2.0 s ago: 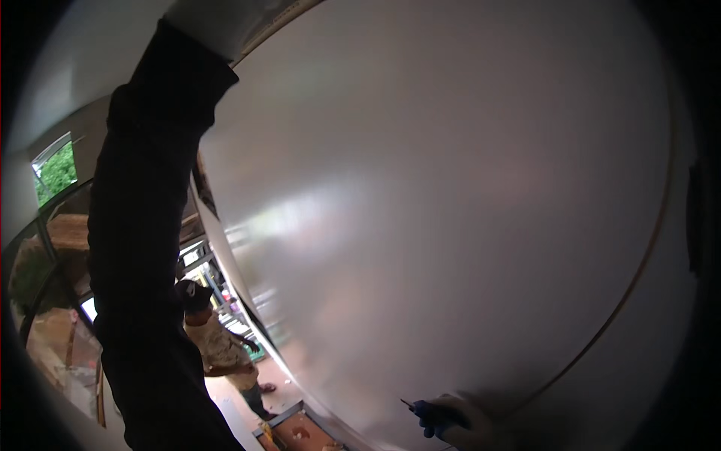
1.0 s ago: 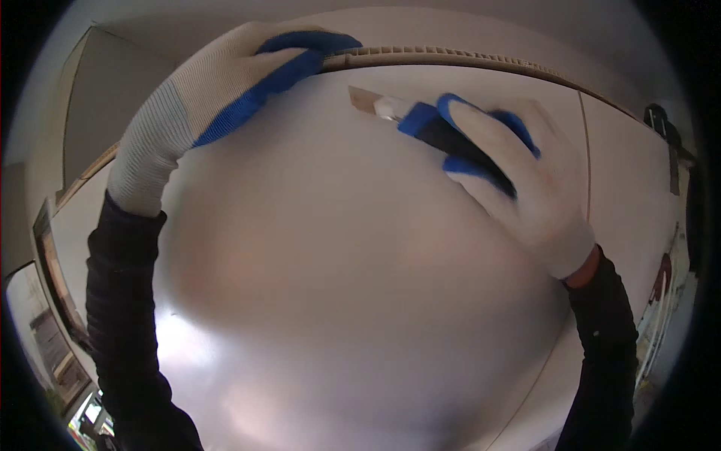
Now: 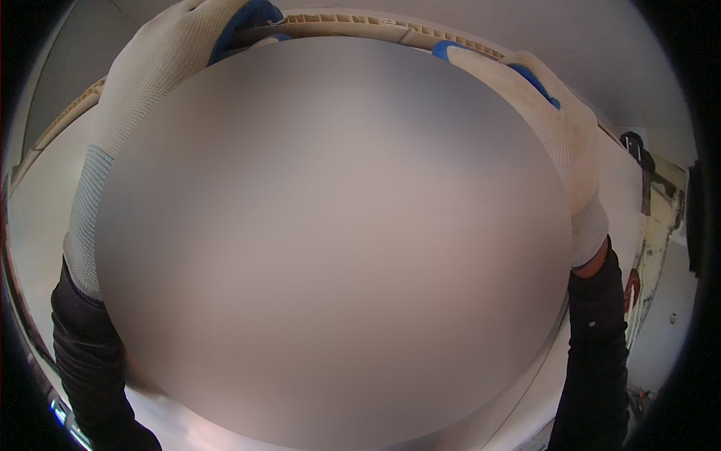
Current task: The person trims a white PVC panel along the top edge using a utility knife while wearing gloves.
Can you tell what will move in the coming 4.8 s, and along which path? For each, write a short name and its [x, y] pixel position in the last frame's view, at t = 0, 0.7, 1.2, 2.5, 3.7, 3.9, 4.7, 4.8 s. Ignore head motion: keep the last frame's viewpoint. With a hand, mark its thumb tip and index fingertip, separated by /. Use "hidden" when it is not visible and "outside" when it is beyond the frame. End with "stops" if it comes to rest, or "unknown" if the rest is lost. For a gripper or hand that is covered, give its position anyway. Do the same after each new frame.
blue and black utility knife: [438, 79] [425, 57] [403, 60] hidden [548, 145] [554, 141] [582, 144] [591, 144]
left hand: [237, 58]/[226, 4] [222, 60]/[217, 6] [189, 75]/[185, 19] [167, 124]/[154, 72] [343, 113]/[377, 32] [343, 105]/[380, 24] [341, 96]/[365, 20] [340, 87]/[371, 15]
right hand: [464, 124]/[453, 59] [468, 117]/[452, 59] [458, 128]/[435, 61] [506, 180]/[500, 126] [560, 172]/[559, 132] [567, 169]/[568, 128] [588, 168]/[589, 135] [595, 165]/[598, 134]

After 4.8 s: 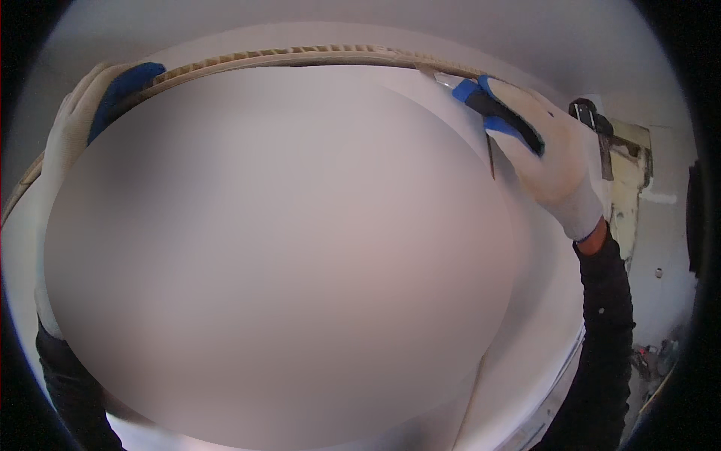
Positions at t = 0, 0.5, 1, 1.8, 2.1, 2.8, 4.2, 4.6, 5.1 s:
blue and black utility knife: [482, 101] [499, 114] [519, 115] [185, 177] [65, 200] [85, 159] hidden [202, 111] [269, 91]
right hand: [497, 131]/[491, 84] [515, 139]/[511, 97] [528, 139]/[525, 97] [259, 216]/[186, 138] [98, 221]/[59, 174] [113, 171]/[84, 135] [192, 144]/[153, 100] [248, 128]/[209, 82] [312, 122]/[282, 71]

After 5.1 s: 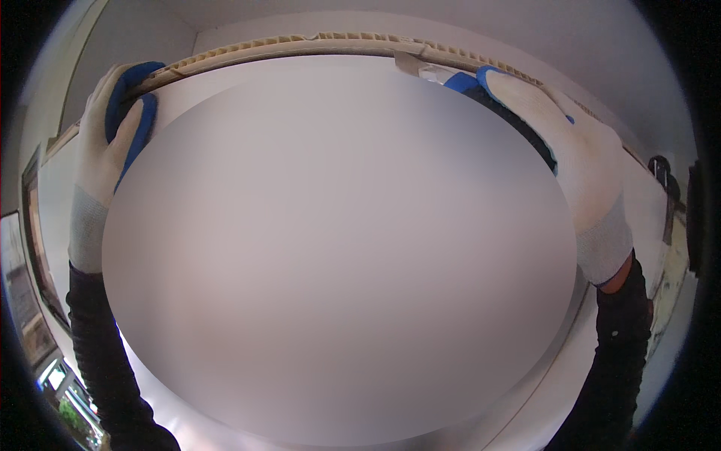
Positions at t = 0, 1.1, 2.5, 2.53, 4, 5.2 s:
blue and black utility knife: [480, 95] [211, 99] [333, 78] [337, 80] hidden [555, 118]
left hand: [134, 108]/[121, 68] [139, 115]/[133, 78] [131, 117]/[119, 77] [130, 118]/[118, 79] [252, 82]/[253, 11] [231, 80]/[227, 29]
right hand: [509, 137]/[501, 85] [249, 117]/[221, 70] [374, 107]/[348, 54] [381, 108]/[356, 55] [495, 139]/[485, 79] [572, 150]/[574, 107]

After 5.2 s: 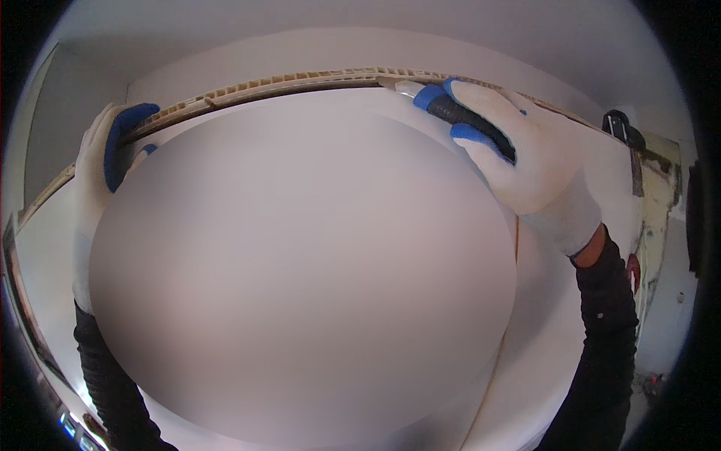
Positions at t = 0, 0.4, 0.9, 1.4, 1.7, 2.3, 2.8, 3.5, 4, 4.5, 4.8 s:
blue and black utility knife: [446, 109] [478, 123] [441, 136] [439, 137] [448, 140] [473, 153] [472, 193] [474, 191] [468, 181] [459, 184] [452, 177]
thin PVC offcut strip: hidden hidden [344, 71] [344, 71] [344, 71] [337, 75] [349, 75] hidden hidden [278, 90] [301, 66]
left hand: [134, 157]/[123, 112] [133, 153]/[120, 108] [280, 88]/[273, 70] [275, 84]/[267, 69] [281, 81]/[272, 66] [294, 71]/[277, 64] [328, 64]/[308, 69] [371, 76]/[371, 58] [350, 61]/[342, 52] [258, 112]/[262, 69] [271, 80]/[262, 69]
right hand: [477, 139]/[468, 90] [494, 149]/[490, 102] [463, 176]/[467, 123] [456, 172]/[462, 121] [468, 185]/[478, 125] [487, 222]/[495, 163] [483, 236]/[496, 174] [483, 236]/[498, 177] [482, 225]/[491, 169] [474, 225]/[481, 169] [469, 221]/[477, 162]

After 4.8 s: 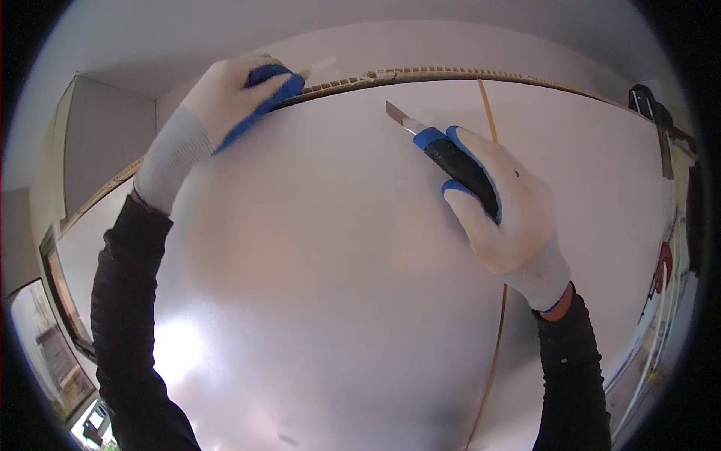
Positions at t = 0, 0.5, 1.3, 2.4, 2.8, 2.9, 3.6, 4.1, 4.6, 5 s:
blue and black utility knife: [444, 153] [446, 171] [464, 156] [458, 167] [453, 182] [450, 182] [319, 176] [287, 177] [258, 176] [242, 193]
thin PVC offcut strip: [313, 69] [270, 87] hidden hidden hidden hidden hidden hidden hidden hidden
left hand: [288, 84]/[282, 74] [250, 83]/[249, 60] [190, 64]/[199, 56] [232, 99]/[227, 95] [218, 100]/[213, 90] [217, 101]/[220, 90] [184, 99]/[204, 79] [205, 121]/[196, 88] [181, 134]/[182, 111] [177, 137]/[171, 116]
right hand: [462, 193]/[466, 139] [465, 207]/[467, 152] [487, 200]/[488, 137] [471, 201]/[475, 142] [467, 217]/[471, 158] [468, 218]/[470, 158] [320, 185]/[334, 154] [293, 191]/[302, 151] [260, 181]/[276, 158] [238, 190]/[255, 168]

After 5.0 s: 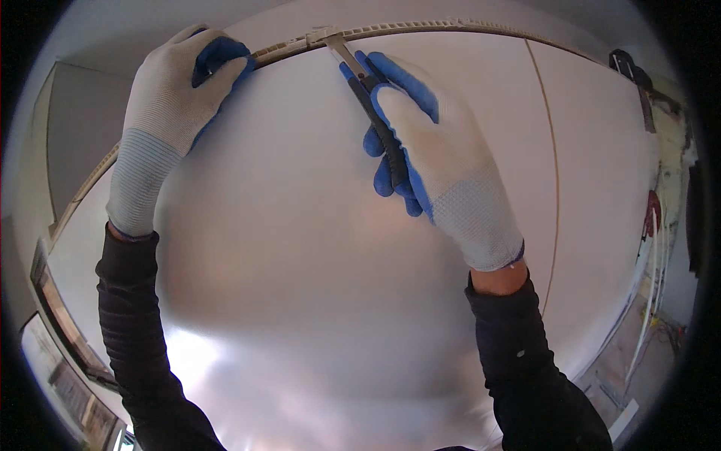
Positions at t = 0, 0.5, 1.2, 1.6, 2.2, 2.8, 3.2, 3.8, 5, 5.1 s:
blue and black utility knife: [370, 101] [349, 111] [343, 112] [340, 108] [334, 121] [341, 110] [425, 117] [305, 72] [448, 179] [454, 224]
left hand: [234, 62]/[220, 42] [237, 60]/[222, 43] [227, 59]/[212, 43] [235, 55]/[222, 43] [235, 56]/[220, 43] [231, 61]/[217, 48] [252, 62]/[241, 45] [251, 52]/[242, 38] [288, 40]/[265, 36] [293, 44]/[269, 39]
right hand: [391, 88]/[372, 81] [364, 100]/[347, 97] [356, 105]/[340, 96] [356, 106]/[342, 93] [347, 112]/[336, 102] [354, 98]/[343, 84] [424, 124]/[409, 96] [336, 129]/[314, 73] [461, 202]/[457, 141] [471, 250]/[467, 195]

